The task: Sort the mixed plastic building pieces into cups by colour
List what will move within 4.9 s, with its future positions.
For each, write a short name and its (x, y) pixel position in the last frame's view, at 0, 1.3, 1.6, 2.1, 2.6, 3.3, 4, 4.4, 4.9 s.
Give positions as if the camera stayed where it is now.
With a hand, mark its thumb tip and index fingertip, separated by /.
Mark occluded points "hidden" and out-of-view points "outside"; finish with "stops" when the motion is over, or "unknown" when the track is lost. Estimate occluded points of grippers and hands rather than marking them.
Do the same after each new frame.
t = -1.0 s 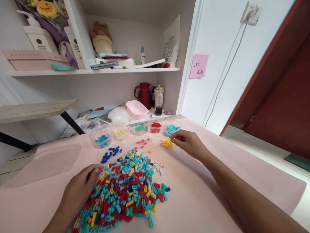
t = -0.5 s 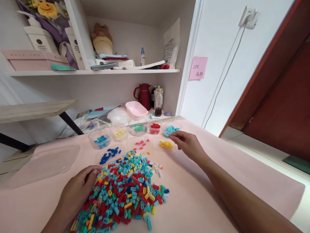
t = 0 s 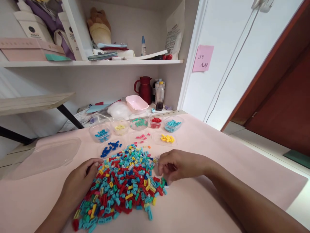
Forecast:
green brick: hidden hidden hidden hidden hidden (156, 175) (140, 110) hidden hidden
left hand: (98, 163)/(102, 162) (98, 164)/(103, 161) (98, 163)/(103, 162) (99, 163)/(103, 162) (94, 164)/(102, 163) (95, 165)/(103, 164) (92, 165)/(101, 164) (92, 164)/(101, 163) (96, 163)/(101, 162)
right hand: (169, 186)/(163, 179) (167, 167)/(161, 172) (162, 163)/(158, 166) (160, 166)/(159, 167) (162, 166)/(160, 163) (162, 181)/(159, 182) (143, 113)/(143, 114) (150, 129)/(149, 134) (169, 170)/(165, 168)

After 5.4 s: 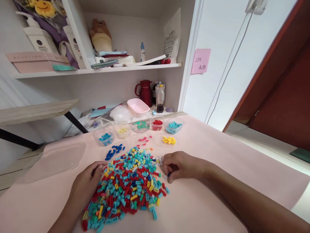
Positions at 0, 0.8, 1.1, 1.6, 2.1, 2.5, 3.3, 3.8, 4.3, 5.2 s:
dark blue brick: (161, 165) (149, 152) (121, 150) hidden hidden hidden hidden hidden hidden hidden
left hand: (102, 166)/(107, 165) (97, 169)/(105, 166) (96, 169)/(104, 166) (97, 168)/(104, 166) (100, 166)/(104, 164) stops
right hand: (170, 184)/(169, 177) (145, 153)/(151, 156) (117, 144)/(120, 148) (146, 131)/(145, 140) (156, 146)/(154, 151) (157, 149)/(152, 152) (164, 149)/(159, 151) (162, 152)/(155, 154) (160, 155)/(153, 155) (156, 158)/(153, 158)

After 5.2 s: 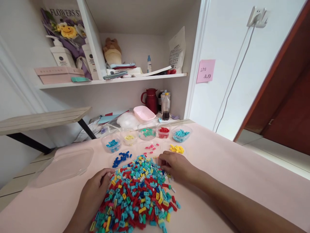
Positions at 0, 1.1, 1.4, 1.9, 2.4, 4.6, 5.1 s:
right hand: (165, 167)/(161, 167) (167, 156)/(163, 156) (187, 128)/(184, 124) (171, 144)/(167, 144) (157, 167)/(150, 154) unknown

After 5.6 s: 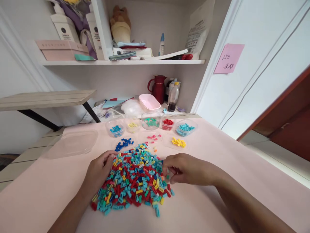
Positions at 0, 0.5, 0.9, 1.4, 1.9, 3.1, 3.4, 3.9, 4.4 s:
right hand: (173, 183)/(168, 179) (157, 218)/(157, 214) (165, 170)/(166, 174) (178, 160)/(173, 164) (181, 177)/(179, 172) (183, 144)/(181, 150) (179, 198)/(179, 192) (173, 198)/(177, 189) (177, 181)/(172, 185)

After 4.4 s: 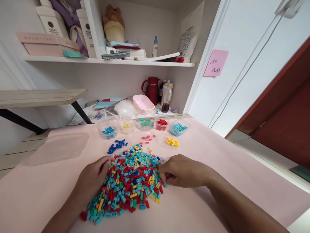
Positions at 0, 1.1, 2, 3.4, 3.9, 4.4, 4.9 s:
light blue brick: hidden (167, 176) (162, 161) hidden hidden (156, 154) hidden
right hand: (172, 181)/(167, 185) (172, 173)/(171, 174) (166, 163)/(160, 163) (159, 161)/(159, 160) (158, 161)/(154, 160) (157, 155)/(156, 155) (189, 120)/(188, 118)

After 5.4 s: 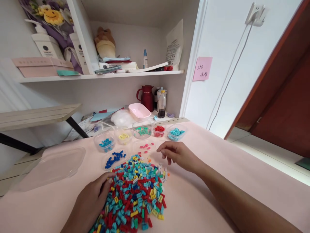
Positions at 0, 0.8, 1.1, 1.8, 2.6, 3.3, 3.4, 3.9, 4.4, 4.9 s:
right hand: (163, 150)/(159, 153) (165, 170)/(160, 174) (166, 171)/(162, 174) (167, 172)/(162, 174) (165, 168)/(162, 169) (181, 131)/(176, 130) (171, 141)/(167, 143) (158, 174)/(149, 178) (157, 175)/(150, 179) (154, 176)/(150, 179)

